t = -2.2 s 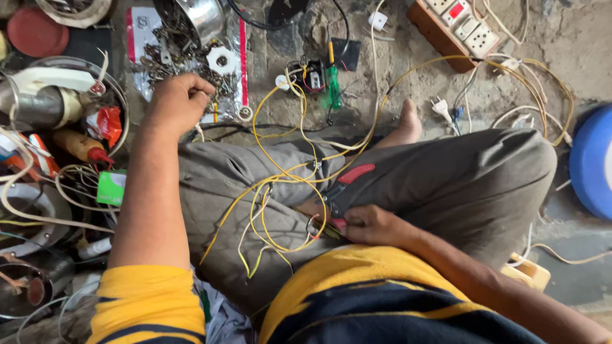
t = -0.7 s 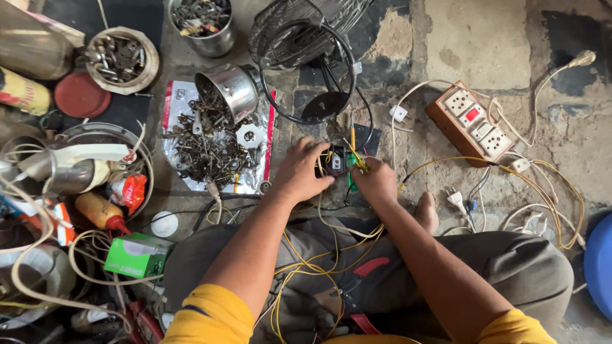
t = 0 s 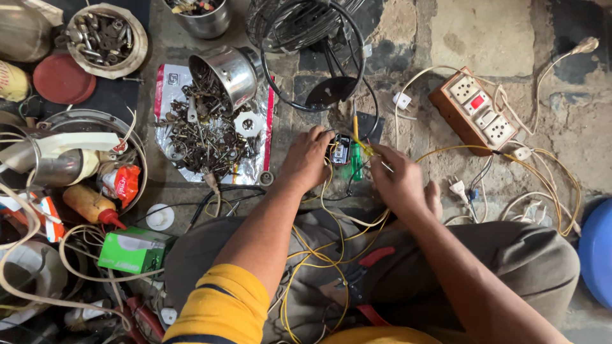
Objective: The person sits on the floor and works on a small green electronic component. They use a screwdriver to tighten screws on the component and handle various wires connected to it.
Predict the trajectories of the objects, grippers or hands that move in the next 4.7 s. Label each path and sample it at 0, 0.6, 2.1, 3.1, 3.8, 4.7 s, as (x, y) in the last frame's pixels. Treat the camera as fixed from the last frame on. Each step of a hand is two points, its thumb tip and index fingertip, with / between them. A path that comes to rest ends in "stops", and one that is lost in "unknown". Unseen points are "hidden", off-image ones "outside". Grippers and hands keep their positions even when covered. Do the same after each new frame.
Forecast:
yellow-handled screwdriver: (372, 154) (365, 150) (353, 140) (380, 152) (371, 202) (371, 202)
left hand: (324, 168)/(330, 132) (334, 167)/(336, 133) (341, 155)/(343, 130) (337, 163)/(338, 129) (329, 155)/(331, 136) (327, 139)/(330, 132)
right hand: (375, 157)/(377, 146) (360, 151)/(369, 144) (352, 143)/(354, 127) (389, 129)/(383, 116) (352, 157)/(355, 153) (350, 153)/(354, 148)

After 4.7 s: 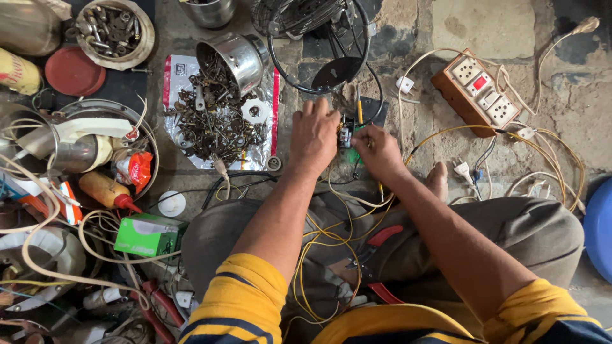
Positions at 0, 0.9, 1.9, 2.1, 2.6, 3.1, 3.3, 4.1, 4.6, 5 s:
left hand: (331, 128)/(333, 122) (335, 139)/(332, 135) (334, 142)/(330, 138) (332, 139)/(330, 137) (332, 144)/(330, 135) (329, 138)/(327, 135) (330, 138)/(329, 137) (336, 139)/(333, 130) (331, 138)/(329, 132) (331, 138)/(326, 134)
right hand: (354, 142)/(357, 137) (354, 144)/(352, 130) (351, 151)/(346, 137) (350, 151)/(345, 136) (349, 151)/(345, 136) (350, 151)/(345, 136) (350, 150)/(345, 136) (348, 137)/(350, 132) (350, 139)/(349, 132) (354, 152)/(353, 136)

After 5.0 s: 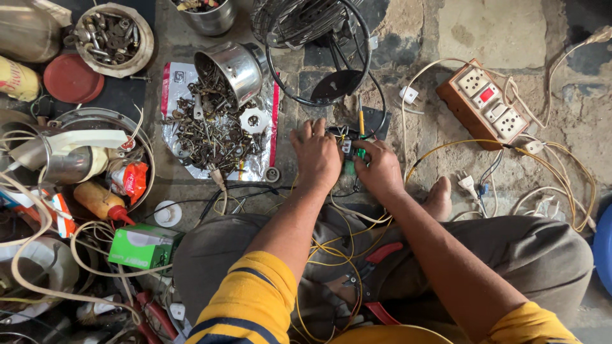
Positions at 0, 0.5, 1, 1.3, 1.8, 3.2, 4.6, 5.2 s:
right hand: (356, 159)/(355, 143) (355, 161)/(352, 144) (358, 161)/(352, 142) (356, 161)/(351, 142) (353, 160)/(349, 142) (376, 164)/(373, 150) (348, 148)/(348, 141) (352, 161)/(350, 142)

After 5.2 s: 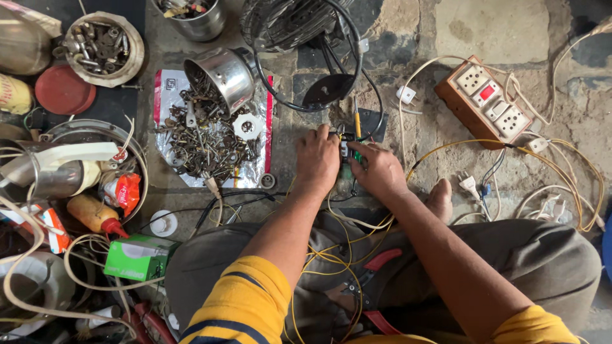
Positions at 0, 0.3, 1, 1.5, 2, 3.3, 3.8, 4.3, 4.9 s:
right hand: (352, 162)/(349, 142) (350, 164)/(347, 144) (347, 154)/(349, 143) (354, 148)/(356, 147) (362, 149)/(362, 141) (346, 157)/(348, 141) (348, 161)/(347, 140) (351, 164)/(340, 140) (351, 160)/(345, 142)

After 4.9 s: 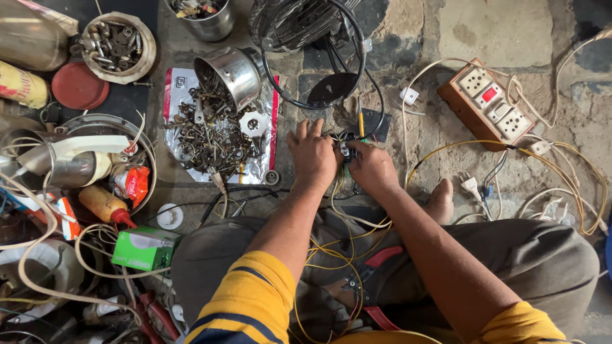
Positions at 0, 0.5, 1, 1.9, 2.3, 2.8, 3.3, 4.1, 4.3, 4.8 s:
yellow-handled screwdriver: hidden hidden hidden hidden hidden (388, 173) (381, 142) (363, 144) (359, 144) (345, 141)
right hand: (355, 161)/(349, 144) (354, 160)/(349, 144) (352, 162)/(348, 144) (349, 164)/(346, 145) (350, 164)/(347, 145) (404, 148)/(403, 132) (382, 145)/(392, 116) (368, 154)/(360, 122) (365, 152)/(355, 123) (349, 149)/(340, 125)

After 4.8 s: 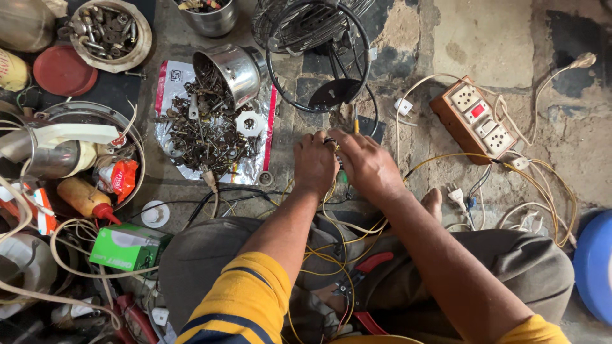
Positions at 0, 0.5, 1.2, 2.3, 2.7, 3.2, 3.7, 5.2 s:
yellow-handled screwdriver: (338, 147) hidden hidden hidden hidden hidden hidden (381, 171)
small black electronic component with wires: (338, 159) (342, 155) (347, 149) (357, 149) (359, 149) (358, 144) (359, 148) (341, 145)
left hand: (333, 155)/(331, 147) (334, 158)/(333, 149) (337, 149)/(338, 146) (348, 167)/(344, 142) (350, 165)/(348, 142) (352, 164)/(348, 142) (357, 164)/(351, 144) (325, 142)/(328, 138)
right hand: (342, 155)/(335, 131) (338, 154)/(334, 129) (351, 144)/(351, 135) (367, 141)/(364, 138) (372, 150)/(366, 141) (371, 146)/(377, 141) (371, 156)/(378, 152) (384, 176)/(387, 169)

